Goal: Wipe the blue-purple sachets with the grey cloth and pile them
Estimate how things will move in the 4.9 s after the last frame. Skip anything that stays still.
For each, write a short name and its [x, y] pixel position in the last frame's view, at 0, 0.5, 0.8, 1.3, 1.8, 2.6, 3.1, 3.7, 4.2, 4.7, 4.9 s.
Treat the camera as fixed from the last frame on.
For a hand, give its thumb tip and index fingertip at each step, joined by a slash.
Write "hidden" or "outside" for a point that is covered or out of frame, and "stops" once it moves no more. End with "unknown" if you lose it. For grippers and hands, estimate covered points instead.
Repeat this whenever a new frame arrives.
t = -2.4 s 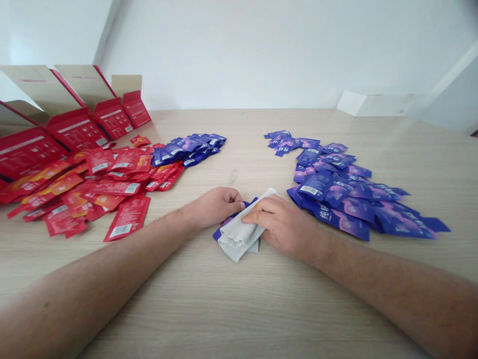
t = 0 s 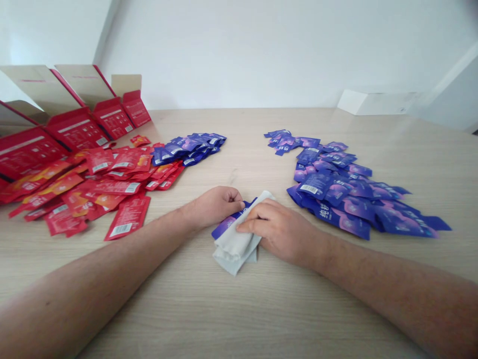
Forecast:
grey folded cloth: [240, 237] [246, 225] [246, 224] [242, 233] [244, 228] [248, 223] [241, 234] [244, 230] [246, 225] [248, 218] [250, 213]
blue-purple sachet: [229, 224] [230, 229] [231, 229] [229, 224] [229, 225] [232, 230] [229, 223] [229, 225] [231, 229] [232, 230] [222, 217]
left hand: [247, 206]/[238, 212] [246, 205]/[238, 213] [247, 205]/[238, 212] [247, 206]/[238, 213] [247, 206]/[238, 212] [247, 205]/[238, 212] [248, 207]/[238, 213] [247, 206]/[239, 213] [248, 206]/[239, 213] [248, 204]/[240, 211] [234, 193]/[227, 199]
right hand: [254, 234]/[238, 231] [260, 226]/[242, 222] [261, 224]/[242, 220] [260, 227]/[241, 224] [259, 226]/[242, 221] [261, 223]/[244, 218] [260, 228]/[241, 225] [261, 225]/[243, 222] [261, 223]/[243, 219] [268, 212]/[250, 205] [269, 209]/[253, 199]

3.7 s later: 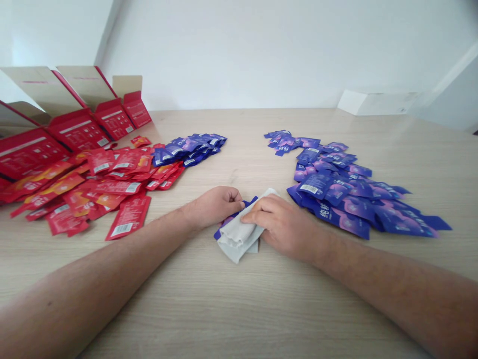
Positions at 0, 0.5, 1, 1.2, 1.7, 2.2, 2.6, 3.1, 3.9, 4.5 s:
grey folded cloth: [244, 229] [246, 224] [248, 217] [249, 212] [243, 242] [244, 241] [244, 242] [243, 236] [238, 247] [246, 228]
blue-purple sachet: [229, 224] [231, 228] [232, 229] [222, 217] [231, 201] [218, 221] [222, 223] [228, 229] [228, 230] [237, 244]
left hand: [247, 206]/[239, 213] [247, 205]/[239, 212] [247, 204]/[240, 211] [234, 193]/[227, 199] [231, 205]/[226, 208] [231, 212]/[218, 196] [237, 218]/[227, 204] [246, 215]/[240, 222] stops
right hand: [260, 225]/[243, 221] [261, 223]/[243, 218] [268, 212]/[250, 205] [269, 208]/[252, 198] [261, 232]/[243, 228] [263, 232]/[243, 227] [260, 234]/[242, 227] [259, 230]/[242, 225] [253, 239]/[239, 238] [260, 227]/[244, 226]

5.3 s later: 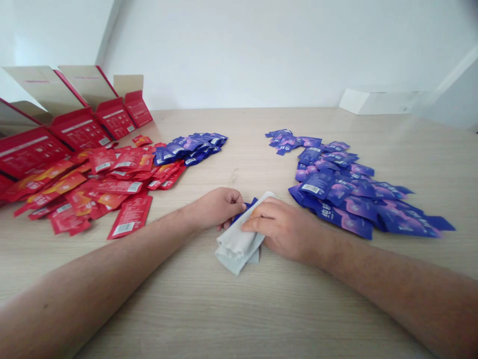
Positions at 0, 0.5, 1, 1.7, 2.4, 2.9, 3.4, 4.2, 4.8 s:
grey folded cloth: [243, 237] [242, 246] [244, 229] [243, 232] [243, 238] [250, 223] [245, 242] [246, 257] [247, 258]
blue-purple sachet: [240, 214] [233, 226] [242, 238] [242, 229] [240, 215] [239, 242] [233, 226] [236, 229] [236, 228]
right hand: [259, 232]/[245, 230] [255, 239]/[243, 239] [258, 229]/[244, 227] [259, 231]/[243, 229] [260, 232]/[245, 231] [264, 222]/[248, 218] [263, 234]/[246, 231] [259, 250]/[246, 247] [259, 251]/[248, 249]

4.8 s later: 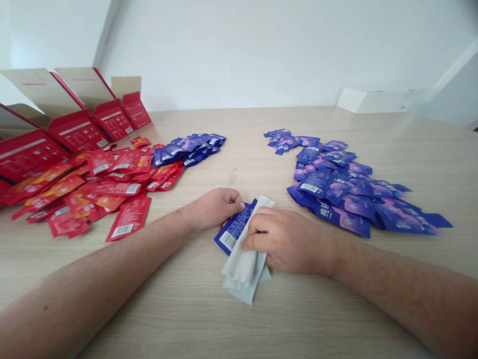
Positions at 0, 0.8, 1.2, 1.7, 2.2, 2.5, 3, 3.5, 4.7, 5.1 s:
grey folded cloth: [246, 257] [238, 246] [238, 240] [244, 227] [238, 243] [241, 232] [240, 237] [245, 228] stops
blue-purple sachet: [235, 228] [230, 226] [234, 218] [239, 239] [231, 223] [239, 233] [237, 216] [238, 240] stops
right hand: [259, 251]/[247, 249] [253, 239]/[240, 237] [253, 235]/[238, 232] [258, 227]/[241, 223] [253, 237]/[239, 233] [258, 229]/[241, 226] [257, 231]/[241, 226] [260, 227]/[242, 224] [258, 228]/[242, 224] [257, 226]/[241, 220]

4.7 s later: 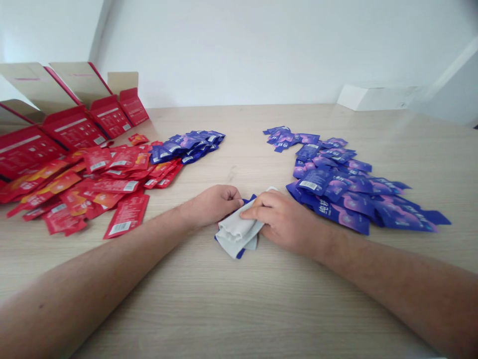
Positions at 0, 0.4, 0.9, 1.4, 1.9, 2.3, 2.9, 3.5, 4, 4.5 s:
grey folded cloth: [242, 225] [243, 224] [235, 245] [242, 223] [236, 233] [234, 241] [238, 254] [239, 242] [237, 238] [241, 223]
blue-purple sachet: [235, 234] [236, 236] [229, 223] [236, 236] [239, 219] [235, 215] [233, 223] [232, 222] [231, 219] [235, 236]
right hand: [256, 226]/[240, 222] [256, 223]/[240, 217] [250, 236]/[234, 233] [256, 223]/[239, 217] [252, 231]/[235, 227] [249, 238]/[233, 234] [247, 248]/[235, 247] [253, 237]/[239, 234] [254, 231]/[237, 227] [258, 221]/[242, 216]

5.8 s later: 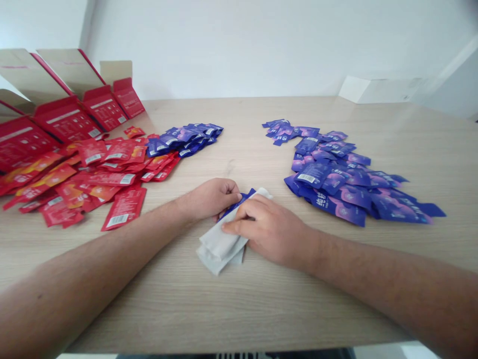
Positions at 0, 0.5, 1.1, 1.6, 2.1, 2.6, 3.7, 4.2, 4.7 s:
grey folded cloth: [227, 237] [240, 225] [233, 258] [235, 227] [241, 215] [243, 212] [243, 209] [241, 214] [245, 216]
blue-purple sachet: [235, 204] [228, 215] [234, 215] [231, 207] [233, 227] [233, 226] [225, 203] [157, 124] hidden
left hand: [245, 197]/[237, 204] [245, 198]/[237, 205] [244, 196]/[237, 203] [243, 197]/[237, 204] [243, 198]/[239, 203] [243, 198]/[239, 203] [233, 182]/[225, 189] [146, 115]/[150, 122] [190, 137]/[190, 139]
right hand: [240, 234]/[225, 231] [256, 217]/[239, 215] [244, 255]/[230, 254] [249, 222]/[234, 219] [254, 208]/[240, 204] [255, 208]/[242, 204] [264, 201]/[247, 194] [262, 205]/[246, 200] [260, 209]/[248, 205]

